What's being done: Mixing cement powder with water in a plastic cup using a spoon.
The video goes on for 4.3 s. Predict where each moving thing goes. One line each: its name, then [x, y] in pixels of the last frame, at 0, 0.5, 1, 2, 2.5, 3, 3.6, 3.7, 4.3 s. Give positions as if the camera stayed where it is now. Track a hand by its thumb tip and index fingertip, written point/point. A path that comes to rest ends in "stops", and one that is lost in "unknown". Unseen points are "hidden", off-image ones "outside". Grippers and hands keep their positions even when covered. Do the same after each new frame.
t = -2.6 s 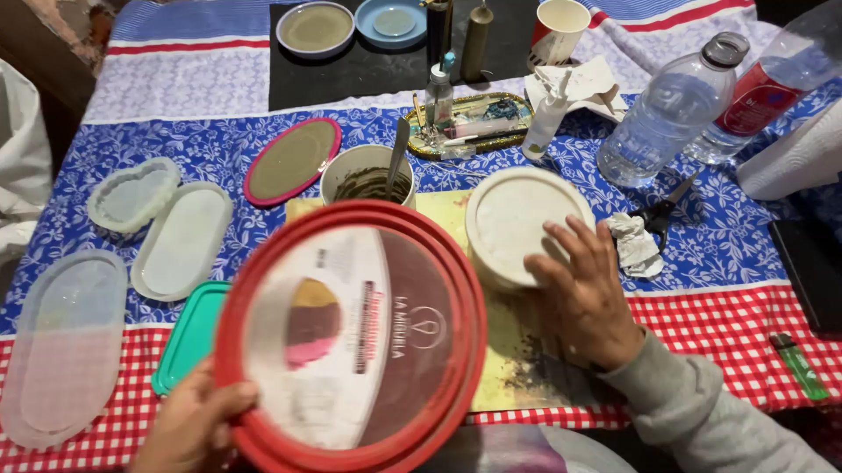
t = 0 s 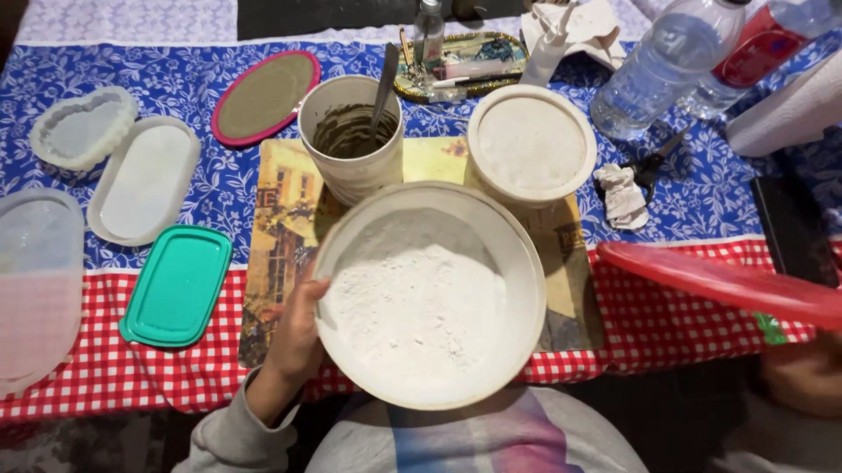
large tub of white powder: [429, 297] [412, 299] [396, 296] stops
small white round lid: [530, 142] [530, 142] [530, 142] [649, 154] [647, 263] stops
small white measuring scoop: hidden hidden hidden [524, 166] [524, 166] [517, 172] [521, 150] [524, 137] [529, 140]
left hand: [328, 284]/[347, 236] [305, 286]/[330, 250] [273, 269]/[290, 241] [201, 245]/[236, 227] [289, 136]/[253, 94] [445, 138]/[442, 139] [457, 150]/[445, 151] [467, 142]/[456, 139] [481, 132]/[470, 156]

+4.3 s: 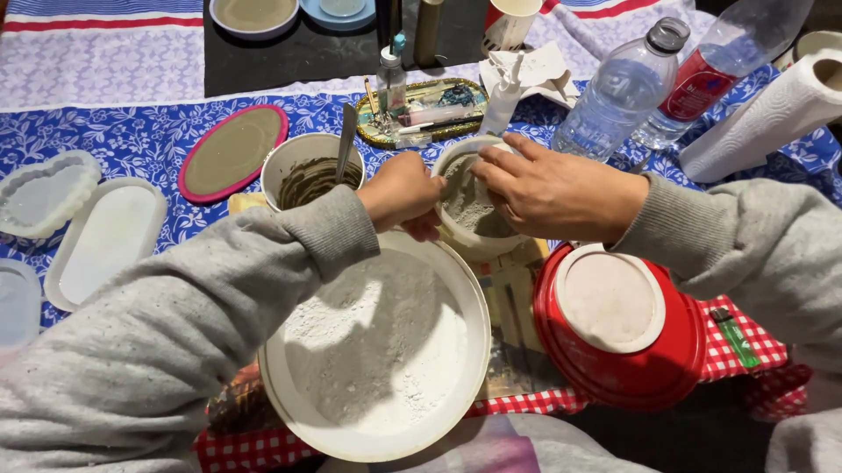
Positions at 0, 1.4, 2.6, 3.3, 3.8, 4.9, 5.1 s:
small white measuring scoop: [488, 189] [478, 181] [486, 217] [492, 202] [514, 180] [513, 166] [516, 158]
white plastic cup of wet cement: [312, 177] [312, 177] [312, 177] [312, 177] [312, 177] [309, 173] [291, 121]
metal spoon: [345, 143] [345, 143] [345, 143] [345, 143] [345, 143] [347, 130] [337, 81]
left hand: [444, 180]/[435, 203] [430, 178]/[442, 179] [443, 178]/[450, 184] [448, 171]/[451, 171] [434, 173]/[426, 188] [343, 209]/[254, 108] [352, 181]/[210, 55]
right hand: [513, 216]/[499, 185] [512, 207]/[487, 201] [484, 234]/[474, 218] [510, 187]/[501, 175] [538, 160]/[526, 157] [547, 140]/[531, 146] [553, 132]/[535, 140]

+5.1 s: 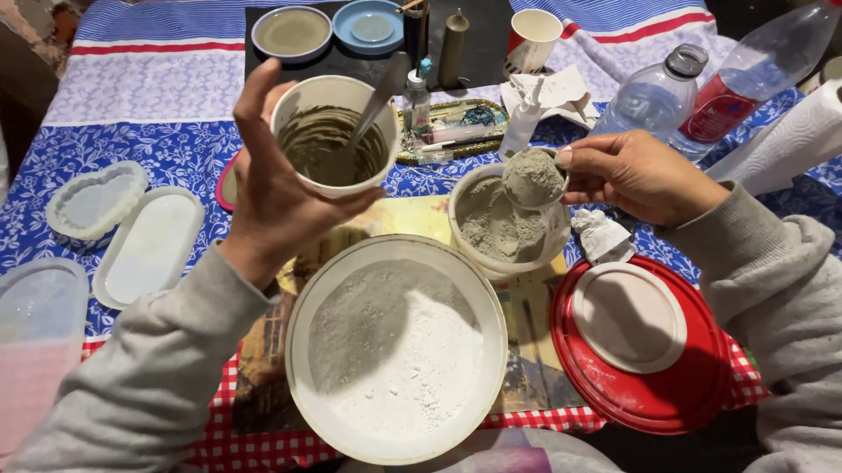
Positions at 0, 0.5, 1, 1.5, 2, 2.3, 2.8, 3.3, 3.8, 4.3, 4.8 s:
small white measuring scoop: [534, 177] [551, 136] [569, 151] [592, 155] [528, 129] [513, 136] [523, 99] [543, 131] [534, 157] [526, 149] [555, 183]
white plastic cup of wet cement: [335, 138] [441, 185] [458, 178] [471, 171] [485, 177] [481, 168] [475, 165] [457, 167] [455, 168] [455, 170] [408, 139]
metal spoon: [375, 105] [472, 174] [514, 162] [517, 147] [526, 150] [531, 152] [512, 153] [484, 186] [480, 189] [483, 192] [473, 125]
left hand: [383, 192]/[276, 83] [479, 239]/[427, 60] [501, 212]/[454, 35] [513, 207]/[488, 29] [522, 205]/[516, 24] [513, 208]/[504, 29] [498, 207]/[511, 27] [466, 216]/[522, 67] [462, 215]/[526, 73] [457, 221]/[518, 79] [429, 182]/[369, 27]
right hand: [570, 154]/[552, 162] [594, 103]/[569, 118] [604, 125]/[579, 142] [630, 131]/[605, 147] [513, 150]/[502, 107] [509, 173]/[494, 111] [534, 145]/[531, 73] [552, 171]/[557, 123] [540, 200]/[540, 155] [540, 187]/[532, 144] [569, 189]/[573, 151]

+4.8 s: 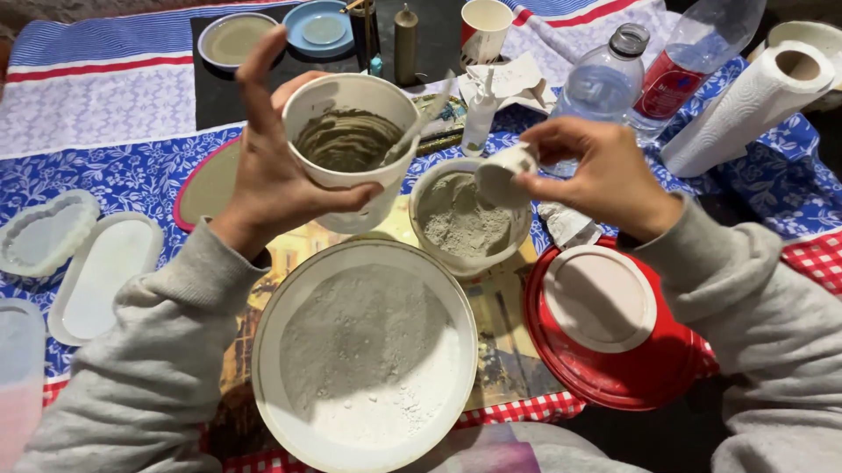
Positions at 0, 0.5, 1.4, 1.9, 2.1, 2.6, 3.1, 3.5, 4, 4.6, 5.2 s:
small white measuring scoop: [505, 177] [470, 205] [437, 242] [437, 242] [437, 242] [437, 242] [437, 242] [437, 242] [452, 239] [440, 217] [461, 202]
white plastic cup of wet cement: [350, 145] [310, 141] [331, 146] [306, 148] [305, 134] [315, 137] [334, 133] [340, 167] [345, 202] [347, 207] [338, 199]
metal spoon: [418, 124] [299, 43] [274, 120] [258, 120] [293, 99] [315, 108] [344, 119] [372, 198] [390, 237] [383, 238] [377, 228]
left hand: [377, 187]/[282, 33] [306, 162]/[191, 81] [364, 191]/[258, 64] [364, 165]/[125, 30] [358, 159]/[103, 41] [364, 164]/[131, 33] [378, 169]/[188, 28] [371, 211]/[254, 123] [370, 252]/[287, 183] [373, 257]/[297, 187] [364, 250]/[288, 163]
right hand: [522, 181]/[523, 142] [474, 222]/[475, 192] [277, 93]/[223, 64] [258, 141]/[255, 123] [261, 66]/[280, 67] [290, 79]/[301, 81] [328, 90]/[328, 74] [482, 142]/[474, 134] [460, 265]/[440, 226] [452, 238]/[461, 201] [465, 233]/[503, 193]

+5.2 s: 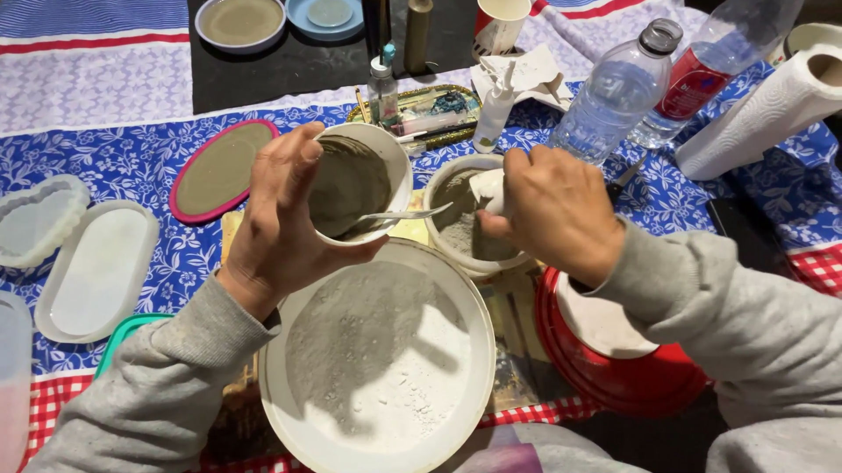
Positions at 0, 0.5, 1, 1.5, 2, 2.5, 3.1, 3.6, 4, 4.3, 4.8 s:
small tub of grey cement powder: [480, 215] [489, 210] [479, 199] [473, 196] [478, 197] [478, 197] [476, 193] [481, 197] [485, 202] stops
small white measuring scoop: [488, 191] [478, 204] [466, 192] [465, 188] [461, 174] [459, 173] [457, 182] [484, 196] [470, 219] [480, 214] [484, 191]
white plastic cup of wet cement: [355, 184] [353, 187] [351, 184] [328, 187] [330, 192] [319, 188] stops
metal spoon: [399, 215] [399, 220] [394, 216] [379, 185] [333, 158] stops
left hand: [382, 238]/[318, 142] [383, 237]/[312, 142] [380, 237]/[312, 135] [363, 226]/[264, 117] [352, 222]/[280, 122] [424, 189]/[419, 164] [435, 189]/[429, 175] [435, 192]/[426, 172] [434, 193]/[427, 175] [430, 192]/[423, 171] [422, 198]/[414, 172]
right hand: [484, 223]/[526, 183] [477, 226]/[511, 189] [468, 217]/[496, 177] [477, 215]/[492, 175] [470, 201]/[484, 162] [470, 205]/[466, 160] [476, 216]/[459, 178] [485, 224]/[467, 187] [478, 234]/[462, 216] [484, 210]/[477, 192] [487, 206]/[481, 184]

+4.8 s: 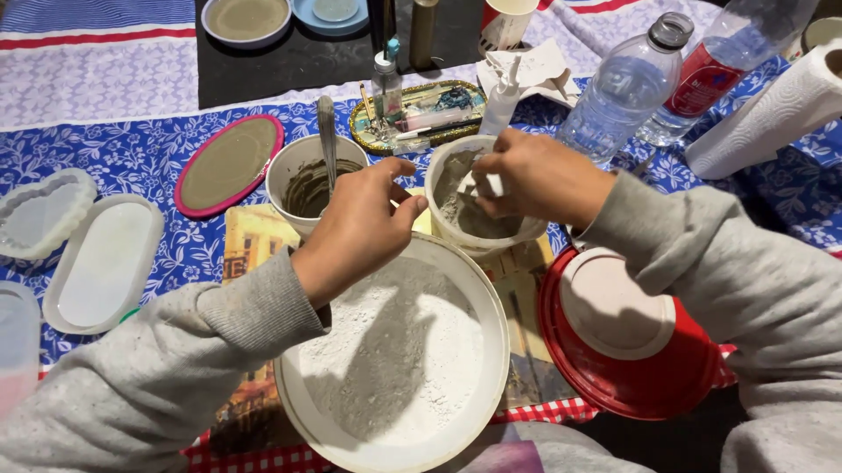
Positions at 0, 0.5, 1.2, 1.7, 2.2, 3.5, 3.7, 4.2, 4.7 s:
small white measuring scoop: [482, 188] [463, 218] [486, 188] [508, 164] [434, 127] [484, 155] [493, 183] [476, 200] [473, 203]
white plastic cup of wet cement: [314, 183] [314, 183] [314, 183] [323, 189] [336, 184] stops
left hand: [420, 195]/[412, 169] [433, 213]/[427, 203] [332, 185]/[299, 140] [352, 228]/[253, 122] [373, 220]/[275, 118] [352, 199]/[277, 125] [434, 211]/[423, 173] [477, 247]/[429, 143] [473, 250]/[427, 143]
right hand: [485, 204]/[480, 181] [472, 225]/[466, 210] [502, 171]/[493, 160] [541, 134]/[526, 145] [466, 92]/[453, 119] [500, 142]/[498, 115] [486, 200]/[499, 167] [484, 218]/[474, 187] [477, 208]/[477, 194]

